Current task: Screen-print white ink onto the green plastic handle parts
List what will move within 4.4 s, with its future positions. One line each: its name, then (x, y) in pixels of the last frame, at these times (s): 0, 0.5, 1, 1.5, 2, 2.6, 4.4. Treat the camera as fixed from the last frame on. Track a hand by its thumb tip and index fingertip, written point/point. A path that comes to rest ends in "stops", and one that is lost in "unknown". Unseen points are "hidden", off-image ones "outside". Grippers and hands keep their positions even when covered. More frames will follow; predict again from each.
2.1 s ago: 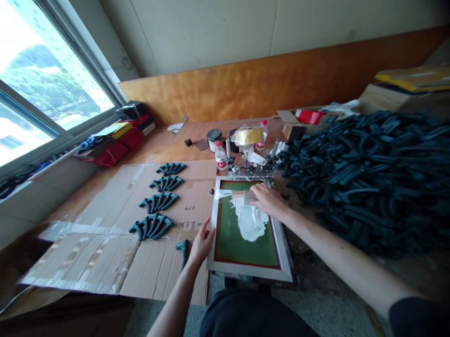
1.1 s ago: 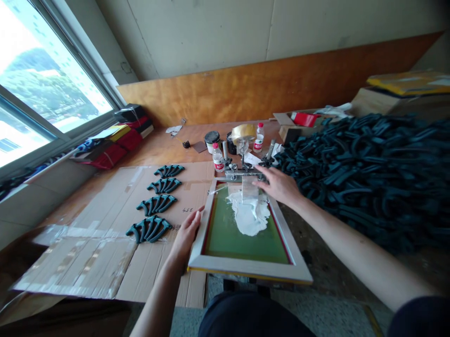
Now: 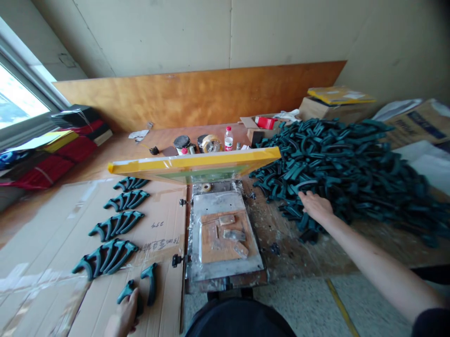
screen printing frame with green mesh: (199, 168) (199, 168) (211, 233) (215, 235) (215, 236) (210, 175) (214, 226)
ink squeegee: (214, 192) (214, 192) (214, 192) (216, 234) (221, 236) hidden (218, 185)
green plastic handle: (172, 266) (119, 300) stops
green plastic handle: hidden (222, 228) hidden hidden hidden (215, 236) (94, 316)
right hand: (307, 204)/(301, 199) (245, 216)/(236, 212) unknown

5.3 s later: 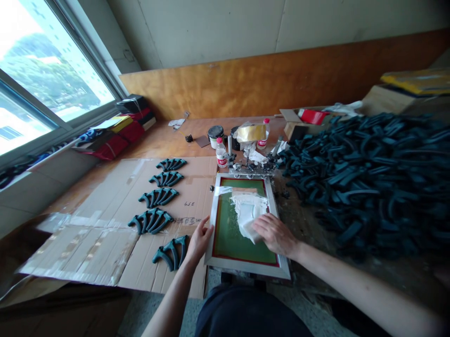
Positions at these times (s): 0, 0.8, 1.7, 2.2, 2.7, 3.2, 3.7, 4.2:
screen printing frame with green mesh: (247, 225) (259, 159) (263, 153) (263, 153) (251, 217) (247, 225) (246, 226) hidden
ink squeegee: (253, 228) hidden hidden hidden (251, 178) (255, 229) (255, 226) (251, 164)
green plastic handle: hidden (256, 220) hidden hidden (156, 264) stops
left hand: (212, 224)/(209, 217) (196, 160)/(207, 165) unknown
right hand: (261, 228)/(252, 230) (266, 216)/(270, 215) (353, 218)/(342, 216) (268, 221)/(258, 217) (281, 198)/(273, 195) (263, 224)/(258, 229) (258, 226)/(252, 224) unknown

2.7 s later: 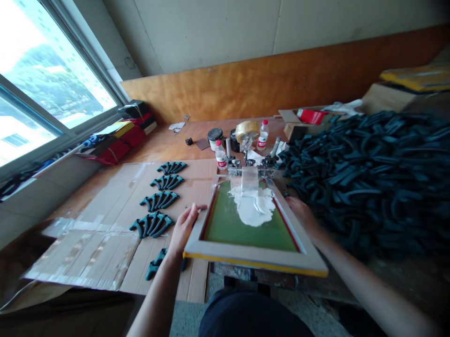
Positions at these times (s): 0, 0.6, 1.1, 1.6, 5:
screen printing frame with green mesh: (250, 219) (247, 226) (247, 227) hidden (244, 159)
ink squeegee: (250, 180) (253, 229) (254, 228) (252, 169) (252, 169)
left hand: (198, 205)/(206, 203) (211, 227)/(208, 220) (212, 227)/(207, 219) unknown
right hand: (281, 199)/(273, 196) (262, 226)/(258, 231) (257, 228)/(252, 226) unknown

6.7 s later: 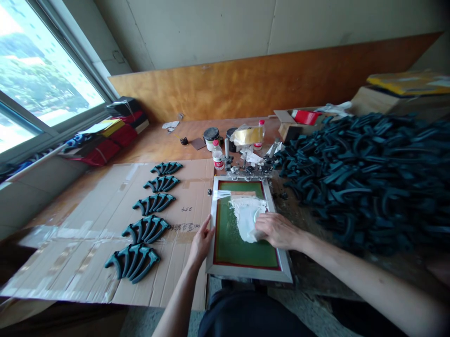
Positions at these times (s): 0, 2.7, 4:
ink squeegee: (258, 227) (253, 187) (253, 187)
left hand: (213, 227)/(209, 217) (200, 210)/(207, 209) (207, 219)/(207, 214)
right hand: (260, 231)/(259, 234) (278, 208)/(272, 205) (255, 188)/(252, 172)

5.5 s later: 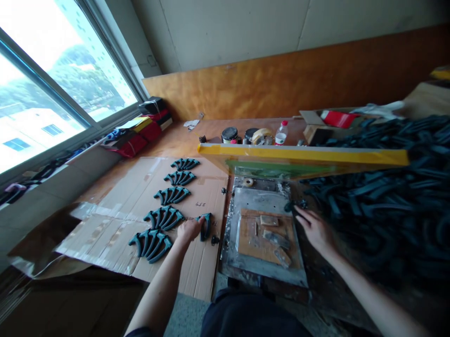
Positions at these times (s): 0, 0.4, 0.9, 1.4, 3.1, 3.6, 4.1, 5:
screen printing frame with green mesh: (288, 162) (281, 167) (260, 232) (260, 232) (280, 161) (280, 161) (265, 232) (259, 233)
ink squeegee: hidden hidden (262, 203) (265, 228) hidden hidden (265, 187) (268, 238)
green plastic handle: (293, 211) (266, 230) hidden hidden (187, 232) stops
left hand: (208, 212)/(205, 220) (201, 163)/(222, 173) (223, 228)/(219, 217) (223, 227)/(219, 218) (194, 232)/(194, 241) (206, 189)/(211, 191) (217, 212)/(222, 211) (223, 228)/(222, 220)
right hand: (294, 221)/(286, 211) (280, 233)/(267, 226) (266, 208)/(262, 203) (276, 231)/(267, 233) (360, 239)/(355, 232) (289, 229)/(283, 221) (302, 215)/(292, 211) (277, 236)/(269, 239)

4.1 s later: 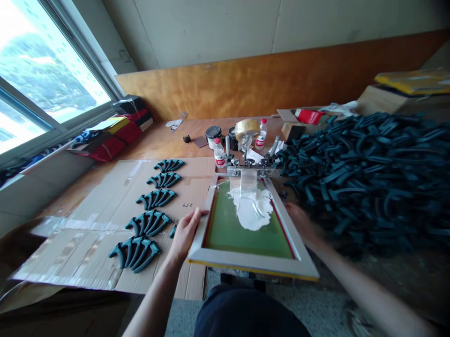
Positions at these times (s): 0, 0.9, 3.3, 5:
screen printing frame with green mesh: (248, 223) (244, 225) (251, 215) (261, 154)
ink squeegee: (248, 182) (253, 229) (249, 177) hidden
left hand: (202, 209)/(208, 208) (211, 225)/(209, 218) (197, 202)/(205, 203) (189, 161)/(204, 164)
right hand: (282, 204)/(274, 202) (261, 226)/(254, 230) unknown

